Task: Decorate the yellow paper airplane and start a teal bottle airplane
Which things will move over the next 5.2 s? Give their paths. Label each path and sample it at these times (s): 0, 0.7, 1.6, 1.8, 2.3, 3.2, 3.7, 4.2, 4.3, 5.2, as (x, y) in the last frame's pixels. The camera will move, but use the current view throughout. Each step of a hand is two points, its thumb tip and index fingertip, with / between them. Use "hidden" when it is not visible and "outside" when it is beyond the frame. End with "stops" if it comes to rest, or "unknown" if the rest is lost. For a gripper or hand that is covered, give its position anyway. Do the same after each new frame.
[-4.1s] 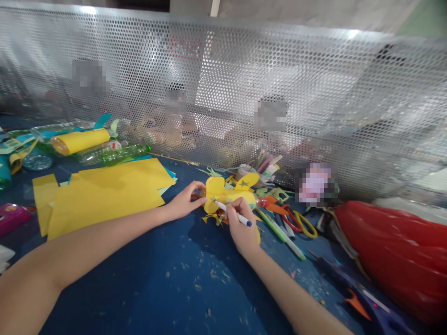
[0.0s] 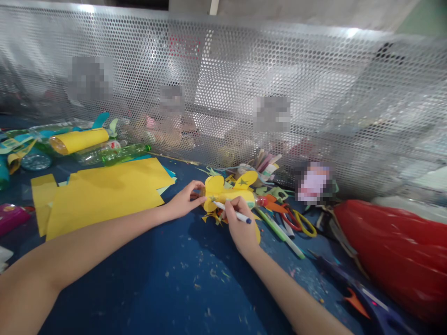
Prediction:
white marker with blue end: (233, 212) (236, 211) (237, 210) (237, 210) (237, 210) (236, 211) (235, 211) (236, 212) (236, 212) (271, 196)
right hand: (226, 201)/(232, 212) (230, 201)/(235, 210) (231, 200)/(234, 210) (231, 201)/(235, 210) (231, 201)/(235, 210) (231, 201)/(234, 212) (230, 200)/(233, 212) (231, 201)/(235, 213) (231, 201)/(235, 212) (268, 183)/(265, 191)

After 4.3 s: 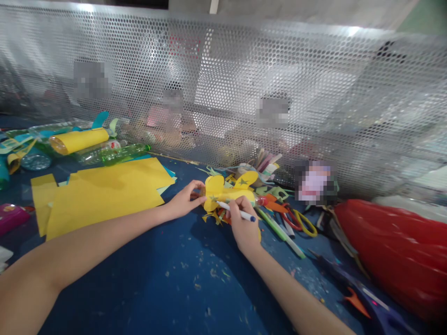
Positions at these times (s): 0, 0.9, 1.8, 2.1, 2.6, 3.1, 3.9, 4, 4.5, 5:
yellow paper-covered bottle airplane: (228, 195) (233, 198) (234, 196) (233, 195) (232, 194) (231, 192) (232, 192) (231, 191) (230, 187) (218, 184)
white marker with blue end: (236, 211) (272, 196) (274, 199) (274, 199) (283, 200) (275, 197) (268, 191) (268, 191) (274, 191) (256, 197)
left hand: (206, 198)/(205, 189) (204, 197)/(204, 189) (203, 194)/(203, 187) (202, 194)/(202, 187) (201, 197)/(201, 183) (203, 200)/(201, 183) (218, 224)/(206, 180) (217, 223)/(203, 178) (206, 202)/(202, 182) unknown
right hand: (231, 201)/(235, 212) (269, 183)/(265, 191) (267, 196)/(267, 198) (262, 195)/(265, 196) (268, 189)/(267, 191) (259, 186)/(267, 186) (252, 185)/(257, 181) (252, 186)/(258, 182) (257, 184)/(263, 183) (238, 195)/(249, 194)

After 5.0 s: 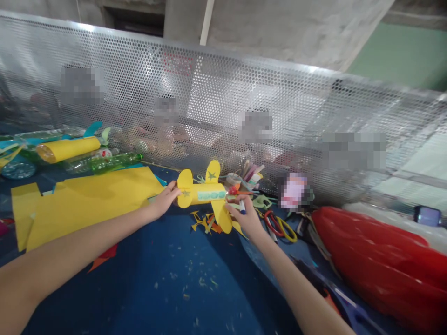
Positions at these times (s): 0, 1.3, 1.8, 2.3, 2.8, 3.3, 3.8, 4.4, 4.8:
yellow paper-covered bottle airplane: (207, 194) (198, 199) stops
white marker with blue end: (242, 206) (224, 217) (219, 219) (226, 219) (223, 221) (220, 218) (229, 219) (219, 220) (224, 217)
right hand: (226, 204)/(236, 202) (217, 210)/(221, 216) (211, 213)/(218, 219) (220, 213)/(225, 218) (216, 215)/(221, 221) (213, 213)/(218, 218) (222, 212)/(229, 219) (210, 215)/(217, 218) (217, 210)/(224, 217)

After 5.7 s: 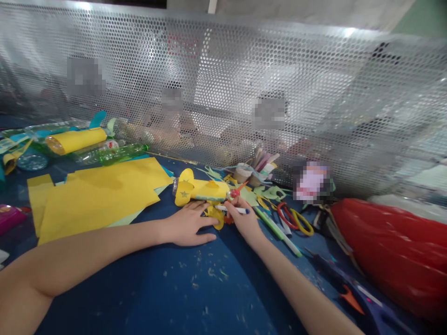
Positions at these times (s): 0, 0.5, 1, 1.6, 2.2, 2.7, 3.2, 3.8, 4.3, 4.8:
right hand: (224, 201)/(232, 208) (224, 201)/(232, 208) (226, 202)/(232, 209) (232, 195)/(232, 207) (234, 194)/(231, 206) (233, 196)/(231, 209) (237, 193)/(230, 205) (225, 200)/(230, 208) stops

